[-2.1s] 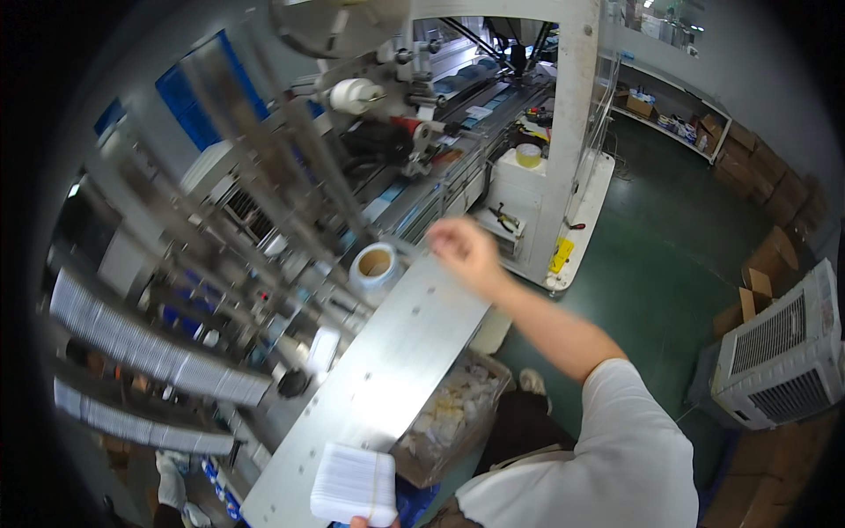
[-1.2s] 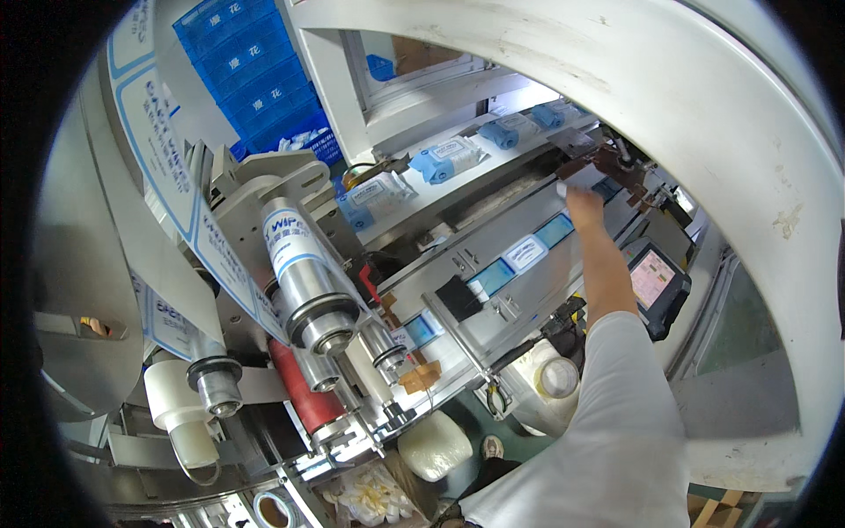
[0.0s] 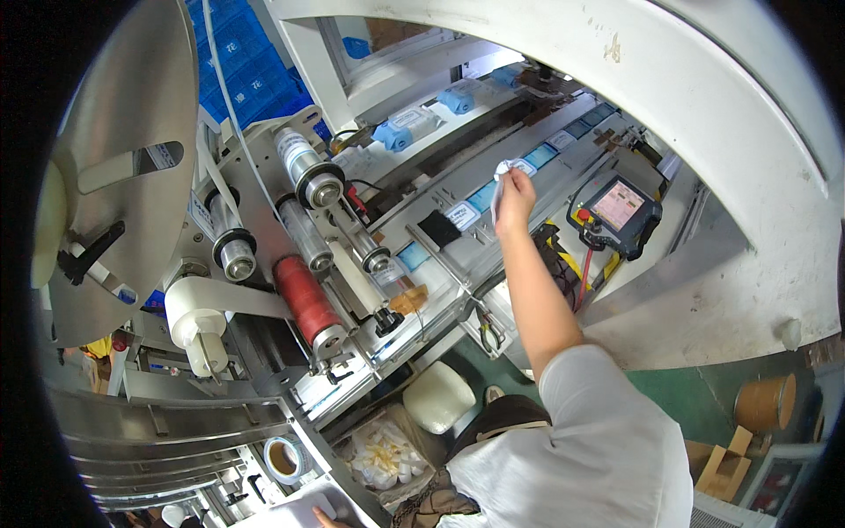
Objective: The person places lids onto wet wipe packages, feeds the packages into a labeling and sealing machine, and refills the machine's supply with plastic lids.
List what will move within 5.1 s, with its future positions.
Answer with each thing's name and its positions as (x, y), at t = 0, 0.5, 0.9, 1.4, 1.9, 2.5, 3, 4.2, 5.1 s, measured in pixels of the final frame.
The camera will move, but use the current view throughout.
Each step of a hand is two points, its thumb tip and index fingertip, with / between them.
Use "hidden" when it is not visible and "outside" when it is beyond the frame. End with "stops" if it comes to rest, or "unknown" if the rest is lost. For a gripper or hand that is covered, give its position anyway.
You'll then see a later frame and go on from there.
stack of white plastic lids: (304, 515) (299, 520) (295, 522) outside outside outside outside outside hidden
white flip lid with baby wipes label: (498, 201) (410, 465) (340, 510) (333, 526) stops
blue and white sticker label: (512, 168) (354, 442) (306, 484) (307, 496) hidden hidden hidden hidden hidden
left hand: (319, 506)/outside (311, 514)/outside outside/(293, 512) outside outside outside outside outside outside
right hand: (507, 170)/(503, 170) (370, 452)/(356, 443) (315, 498)/(302, 476) (305, 498)/(299, 488) (378, 527)/outside outside outside outside/(212, 524) unknown

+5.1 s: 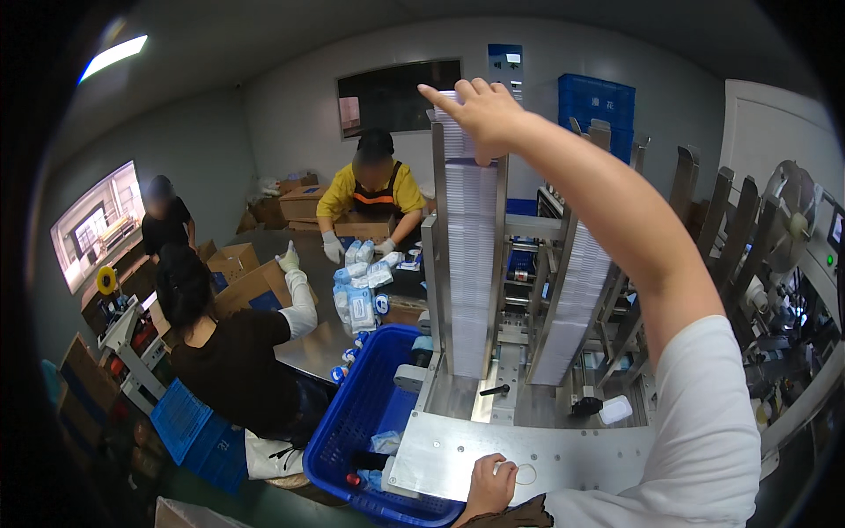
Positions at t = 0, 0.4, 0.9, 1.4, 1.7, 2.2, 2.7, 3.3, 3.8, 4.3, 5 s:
stack of white plastic lids: (462, 127) (474, 155) stops
white flip lid with baby wipes label: (701, 449) (701, 449) (701, 449) (701, 449) (701, 449) (703, 450) (695, 467) (677, 476) (676, 473) (687, 474) (694, 472)
small stack of white plastic lids: hidden (472, 104) (608, 95) (623, 162) (623, 162) (623, 162) (623, 162) (623, 162) hidden hidden hidden
left hand: (515, 471)/(512, 466) (520, 474)/(517, 469) (512, 475)/(510, 471) (503, 475)/(501, 475) outside (628, 522)/(621, 521) (686, 466)/(680, 463) (664, 461)/(666, 455) (667, 472)/(654, 455) (660, 471)/(658, 453) (674, 467)/(665, 486)
right hand: (483, 151)/(430, 93) (465, 122)/(488, 98) (604, 109)/(617, 95) (616, 183)/(623, 131) (655, 460)/(653, 440) (684, 474)/(704, 434) (705, 457)/(680, 480) (676, 479)/(673, 477) (666, 481)/(670, 473) (690, 492)/(692, 492) (693, 458)/(683, 460)

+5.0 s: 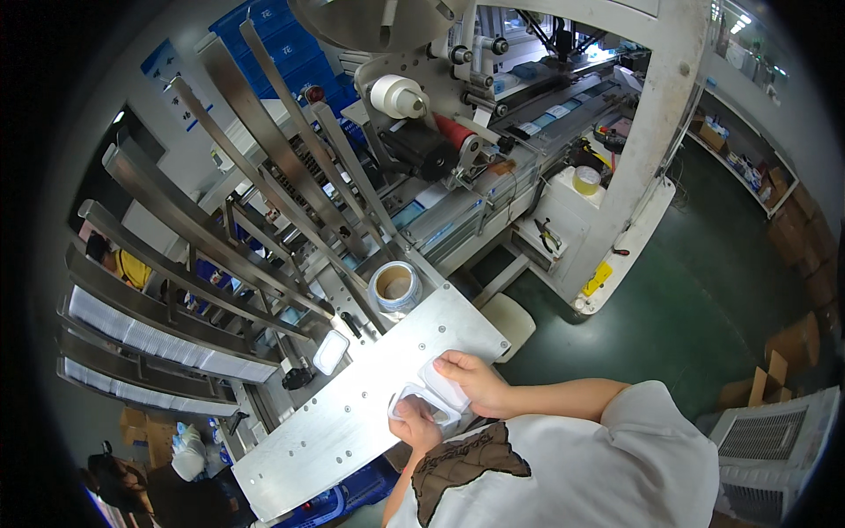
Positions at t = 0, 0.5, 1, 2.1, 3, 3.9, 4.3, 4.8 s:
white flip lid with baby wipes label: (433, 393) (418, 397) (424, 379) (414, 398) hidden hidden hidden hidden
left hand: (398, 402)/(420, 415) (388, 411)/(388, 402) (386, 375)/(424, 388) (387, 400)/(420, 416) (452, 442)/(447, 430) (420, 413)/(418, 406) (435, 430)/(433, 420) (469, 443)/(472, 427)
right hand: (437, 362)/(429, 368) (419, 361)/(412, 369) (425, 362)/(432, 356) (424, 373)/(420, 369) (493, 402)/(484, 403) (482, 444)/(467, 444) (484, 448)/(464, 446) (483, 438)/(475, 435)

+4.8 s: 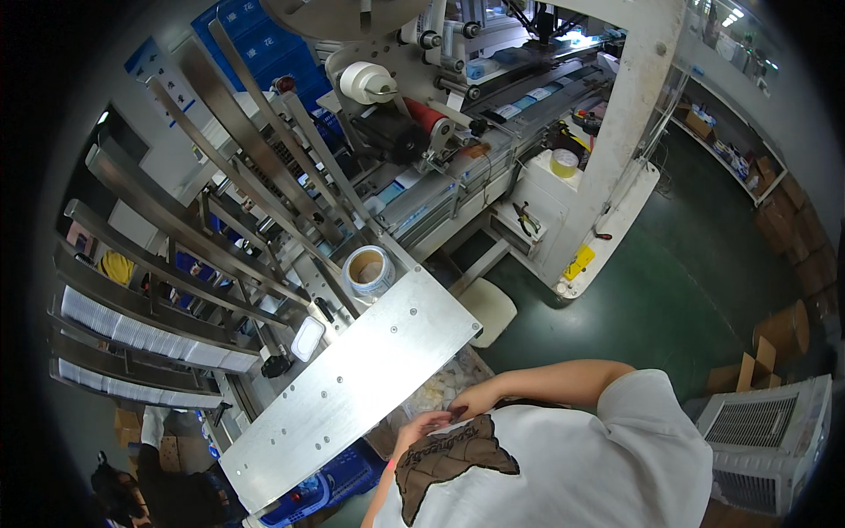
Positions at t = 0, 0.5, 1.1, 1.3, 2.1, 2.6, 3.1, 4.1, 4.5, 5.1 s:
blue and white sticker label: hidden hidden (461, 409) (449, 411) (418, 413) (469, 396) (592, 327) (743, 222) (738, 167) (734, 124)
left hand: (445, 429)/(448, 413) (471, 424)/(481, 415) (464, 412)/(468, 407) (433, 413)/(434, 409) (399, 421)/(397, 417) (388, 404)/(383, 398) (582, 332)/(588, 324) (743, 214)/(740, 214) (736, 167)/(734, 167) (732, 124)/(733, 121)
right hand: (461, 424)/(453, 422) (454, 419)/(444, 419) (444, 426)/(443, 426) (446, 428)/(446, 427) (441, 432)/(443, 429) (468, 386)/(466, 385) (591, 334)/(594, 315) (745, 229)/(747, 226) (741, 167)/(742, 165) (735, 126)/(735, 123)

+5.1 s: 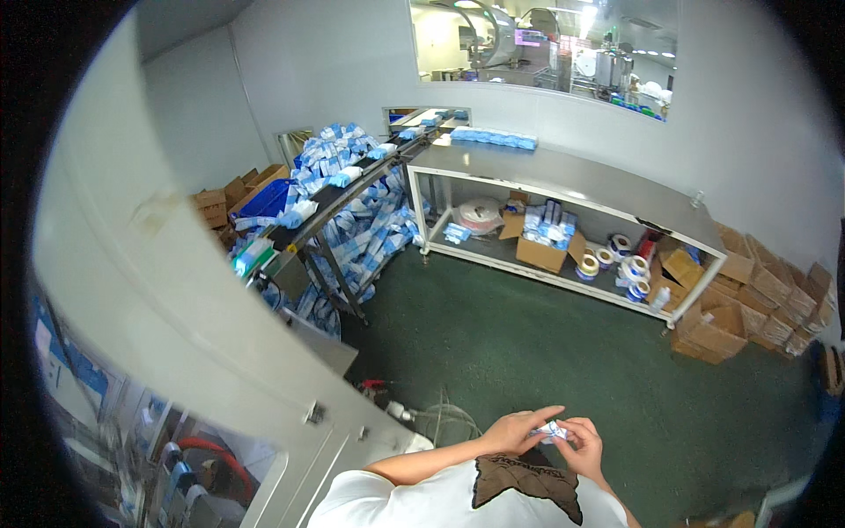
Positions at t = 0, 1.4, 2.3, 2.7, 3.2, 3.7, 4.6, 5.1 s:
blue and white sticker label: (553, 432) (416, 167) (428, 167) (432, 166) (425, 162) (392, 171) (424, 172) (434, 182)
left hand: (543, 435)/(555, 411) (417, 169)/(415, 162) (431, 181)/(429, 183) (430, 172)/(427, 173) (425, 163)/(424, 163) (392, 177)/(393, 179) (425, 171)/(424, 175) (436, 187)/(433, 187)
right hand: (555, 438)/(557, 424) (420, 168)/(412, 170) (440, 175)/(437, 175) (436, 162)/(435, 159) (429, 162)/(427, 161) (398, 165)/(397, 161) (426, 170)/(424, 170) (438, 176)/(436, 178)

